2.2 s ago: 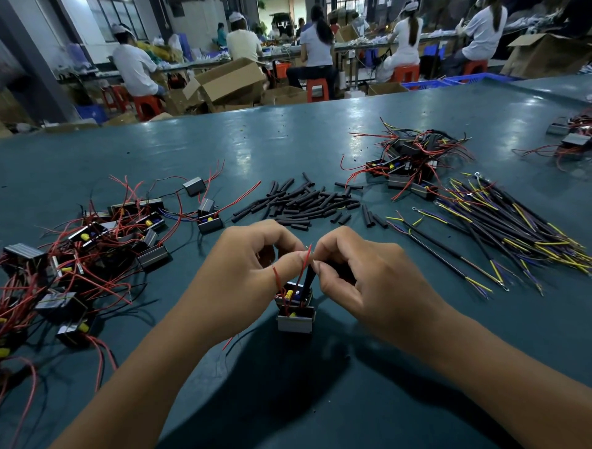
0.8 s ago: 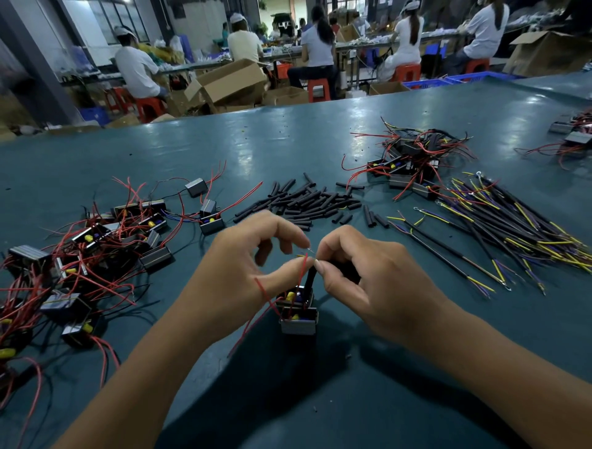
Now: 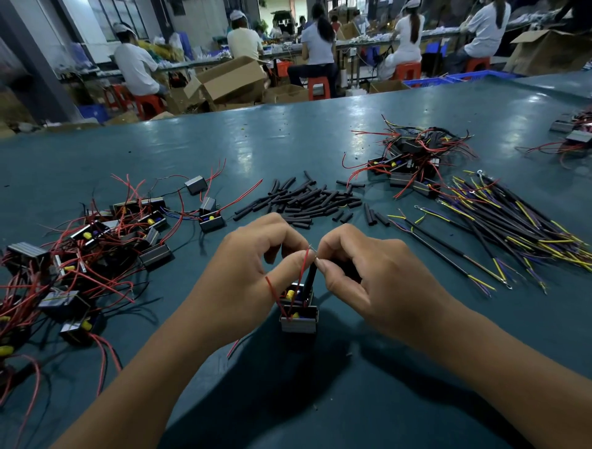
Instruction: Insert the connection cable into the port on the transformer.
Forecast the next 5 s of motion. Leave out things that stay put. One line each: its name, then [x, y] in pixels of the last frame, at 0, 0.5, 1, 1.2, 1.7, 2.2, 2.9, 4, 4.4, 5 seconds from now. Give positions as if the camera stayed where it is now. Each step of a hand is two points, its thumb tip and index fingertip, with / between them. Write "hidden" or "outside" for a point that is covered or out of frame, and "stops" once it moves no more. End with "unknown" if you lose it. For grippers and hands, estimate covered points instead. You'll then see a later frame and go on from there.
transformer assembly with red wires: [298, 309] [298, 309] [297, 310] [313, 304] [317, 306] [317, 309] [321, 311] [325, 322] stops
black cable with yellow and purple wires: [345, 268] [346, 267] [346, 265] [354, 258] [359, 256] [366, 259] [393, 291] [397, 299] [402, 302] [404, 309]
left hand: [311, 252]/[308, 262] [310, 262]/[307, 249] [305, 247]/[299, 249] [308, 243]/[304, 250] [310, 230]/[312, 258] [300, 224]/[311, 231] [303, 247]/[303, 247] [317, 267]/[322, 259] [329, 269]/[332, 266] [319, 253]/[324, 265]
right hand: [318, 259]/[321, 257] [320, 259]/[321, 255] [321, 258]/[320, 251] [324, 247]/[328, 234] [330, 245]/[332, 229] [339, 248]/[331, 229] [339, 254]/[324, 254] [335, 258]/[330, 269] [344, 261]/[338, 273] [332, 258]/[339, 277]

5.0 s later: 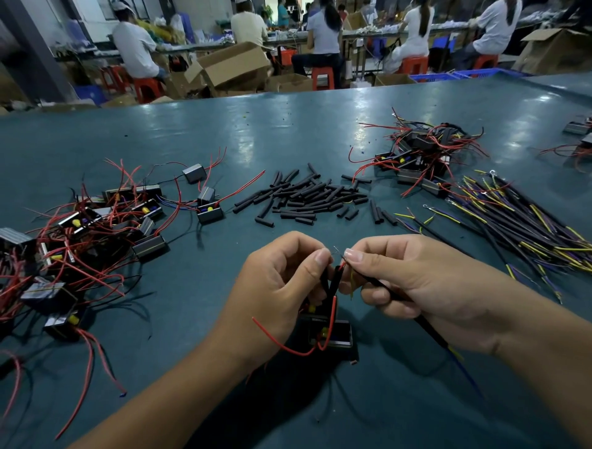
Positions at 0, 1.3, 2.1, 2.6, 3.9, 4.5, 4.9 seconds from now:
left hand: [326, 252]/[331, 265] [334, 270]/[332, 268] [344, 274]/[343, 271] [337, 271]/[335, 275] [338, 269]/[336, 274] [338, 273]/[338, 279] [340, 272]/[341, 276]
right hand: [341, 258]/[347, 279] [338, 261]/[339, 270] [348, 255]/[350, 267] [347, 257]/[345, 265] [337, 268]/[341, 266] [336, 269]/[339, 268] [336, 269]/[339, 272]

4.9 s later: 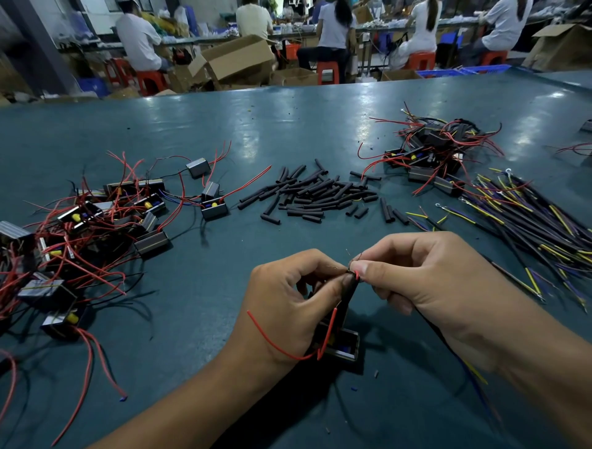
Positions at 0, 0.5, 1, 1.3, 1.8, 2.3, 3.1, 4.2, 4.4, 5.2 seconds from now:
black cable with yellow and purple wires: [431, 324] [421, 317] [407, 277] [398, 274] [394, 278] stops
left hand: [352, 274]/[353, 278] [301, 236]/[318, 225] [353, 242]/[327, 259] [340, 244]/[319, 275] [333, 268]/[340, 255] [343, 260]/[329, 277] [335, 261]/[333, 260] [342, 253]/[333, 256] [341, 261]/[327, 271] [339, 255]/[330, 255]
right hand: [350, 271]/[352, 274] [344, 263]/[351, 273] [342, 268]/[353, 282] [337, 270]/[345, 283] [339, 279]/[345, 283] stops

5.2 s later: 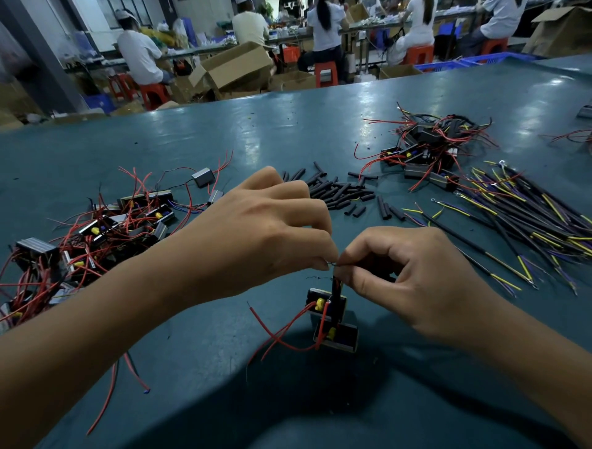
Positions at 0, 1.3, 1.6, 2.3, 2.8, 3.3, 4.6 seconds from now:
transformer assembly with red wires: [331, 320] [332, 321] [332, 322] [333, 321] [332, 319] [342, 303] [319, 293]
black cable with yellow and purple wires: [384, 270] [384, 270] [384, 273] [386, 270] [386, 267] [428, 300] [386, 259]
left hand: [333, 253]/[326, 254] [337, 257]/[327, 260] [331, 269]/[319, 277] [324, 230]/[322, 250] [336, 255]/[328, 263] [315, 262]/[304, 264] [351, 263]/[340, 255]
right hand: [339, 275]/[340, 278] [341, 276]/[341, 279] [336, 277]/[339, 283] [340, 275]/[342, 278] [340, 268]/[345, 276] [356, 242]/[357, 240] [352, 257]/[338, 246]

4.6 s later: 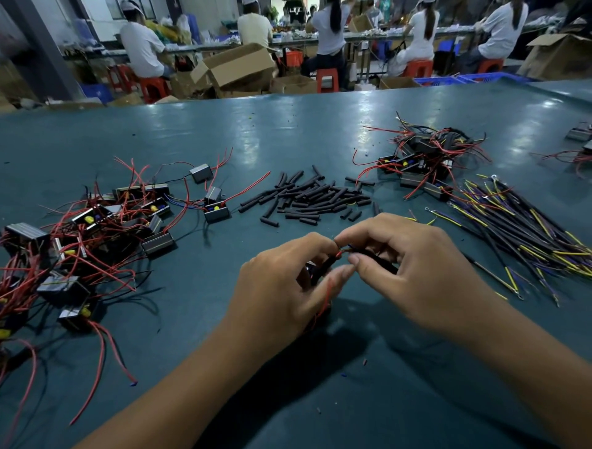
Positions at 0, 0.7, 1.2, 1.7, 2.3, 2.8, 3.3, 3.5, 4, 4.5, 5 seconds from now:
transformer assembly with red wires: [314, 292] [329, 297] [328, 289] [332, 297] [332, 298] [319, 300] [321, 300] [320, 302] [313, 281] [308, 288] [304, 294]
black cable with yellow and purple wires: [381, 261] [393, 264] [394, 251] [387, 257] [387, 259] [386, 261] [413, 296] [419, 296] [397, 266] [393, 274] [398, 268]
left hand: [347, 264]/[336, 256] [332, 251]/[338, 248] [328, 241]/[329, 237] [332, 245]/[337, 241] [339, 260]/[331, 256] [338, 256]/[341, 254] [344, 261]/[346, 258] [349, 264]/[337, 262] [350, 270]/[343, 268] [337, 278]/[339, 270] [339, 282]/[334, 277]
right hand: [348, 258]/[335, 246] [357, 249]/[351, 241] [358, 244]/[343, 240] [355, 254]/[342, 240] [357, 249]/[350, 246] [360, 250]/[357, 251] [356, 257]/[358, 254] [359, 257]/[364, 257] [363, 264]/[363, 263] [362, 268]/[363, 269] [361, 272]/[364, 267]

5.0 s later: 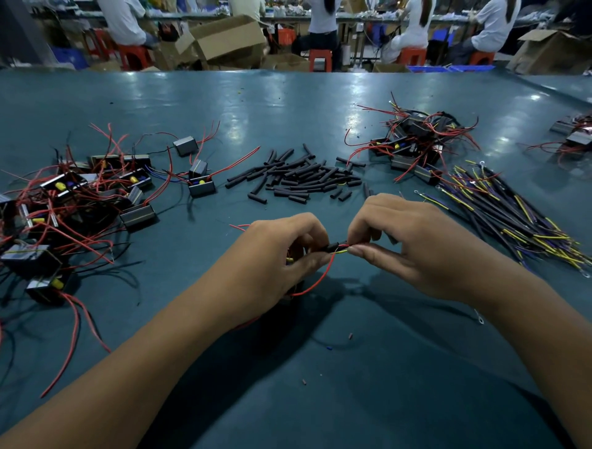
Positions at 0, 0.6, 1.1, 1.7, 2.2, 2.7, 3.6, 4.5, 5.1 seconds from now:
transformer assembly with red wires: [292, 268] [294, 269] [293, 262] [299, 263] [301, 259] [300, 257] [291, 281] [293, 283] [300, 282]
black cable with yellow and purple wires: [388, 244] [383, 246] [389, 245] [376, 253] [387, 243] [388, 239] [386, 239] [372, 232] [367, 237]
left hand: [329, 258]/[324, 253] [329, 257]/[334, 253] [332, 261]/[334, 256] [335, 260]/[336, 259] [339, 249]/[332, 252] [330, 248]/[328, 246] [325, 241]/[326, 237] [322, 239]/[324, 246] [319, 240]/[321, 247]
right hand: [352, 247]/[355, 243] [351, 246]/[350, 243] [343, 249]/[348, 247] [346, 261]/[349, 262] [344, 246]/[344, 232] [347, 237]/[346, 223] [346, 236]/[346, 240] [334, 237]/[332, 230] [336, 237]/[335, 233]

